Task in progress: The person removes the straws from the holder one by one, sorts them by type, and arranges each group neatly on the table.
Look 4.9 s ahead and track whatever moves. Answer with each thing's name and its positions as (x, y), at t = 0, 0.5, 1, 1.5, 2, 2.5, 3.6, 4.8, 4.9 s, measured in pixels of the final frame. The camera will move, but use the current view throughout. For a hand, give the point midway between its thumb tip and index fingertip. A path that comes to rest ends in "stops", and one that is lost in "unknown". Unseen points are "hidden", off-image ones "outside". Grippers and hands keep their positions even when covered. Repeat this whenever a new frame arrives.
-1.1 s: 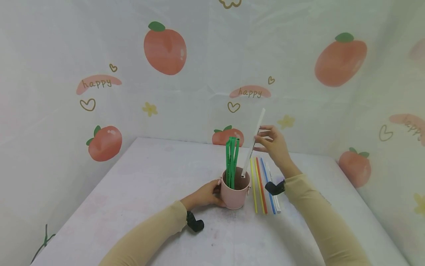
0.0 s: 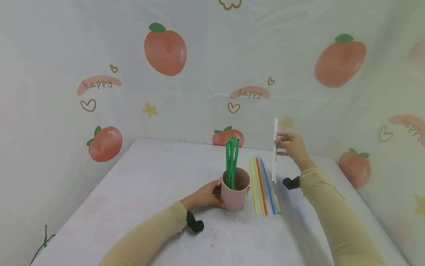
white paper-wrapped straw: (275, 150) (281, 162) (280, 173) (278, 181) (277, 184) stops
right hand: (276, 138) (279, 149) (277, 161) (275, 169) (275, 173) stops

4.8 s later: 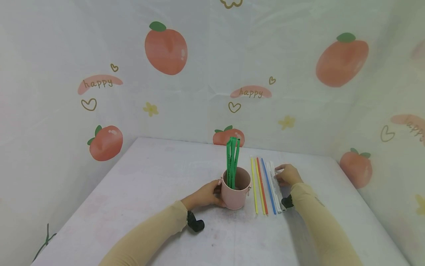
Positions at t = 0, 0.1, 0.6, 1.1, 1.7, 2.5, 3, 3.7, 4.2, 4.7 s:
right hand: (275, 176) (275, 176) (276, 174) (274, 167) (266, 152) (252, 145) (240, 152) (235, 159) (234, 161) (238, 158)

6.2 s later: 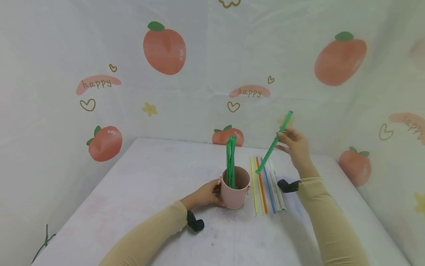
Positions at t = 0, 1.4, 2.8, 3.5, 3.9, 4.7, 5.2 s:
green wrapped straw: (274, 142) (288, 174) (284, 187) (284, 188) (284, 188) (284, 187) (280, 178)
right hand: (279, 132) (287, 162) (281, 176) (281, 177) (282, 177) (281, 177) (282, 174)

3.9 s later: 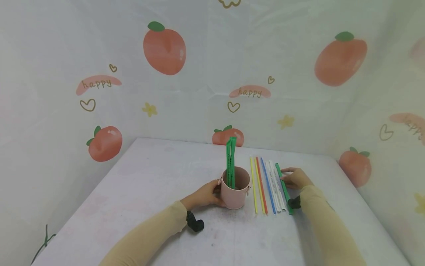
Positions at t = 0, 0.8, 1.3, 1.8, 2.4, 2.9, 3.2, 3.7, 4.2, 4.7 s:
green wrapped straw: (284, 188) (284, 188) (280, 179) stops
right hand: (282, 177) (281, 178) (282, 174) (275, 154) (253, 144) (236, 153) (231, 159) (231, 162) (232, 163) (238, 157)

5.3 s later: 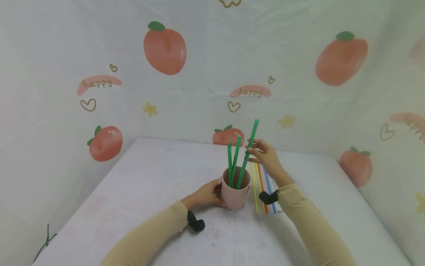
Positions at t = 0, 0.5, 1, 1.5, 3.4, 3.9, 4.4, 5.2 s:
green wrapped straw: (248, 153) (254, 143) (264, 138) (274, 142) hidden hidden hidden (290, 189)
right hand: (246, 146) (253, 134) (264, 128) (274, 133) unknown

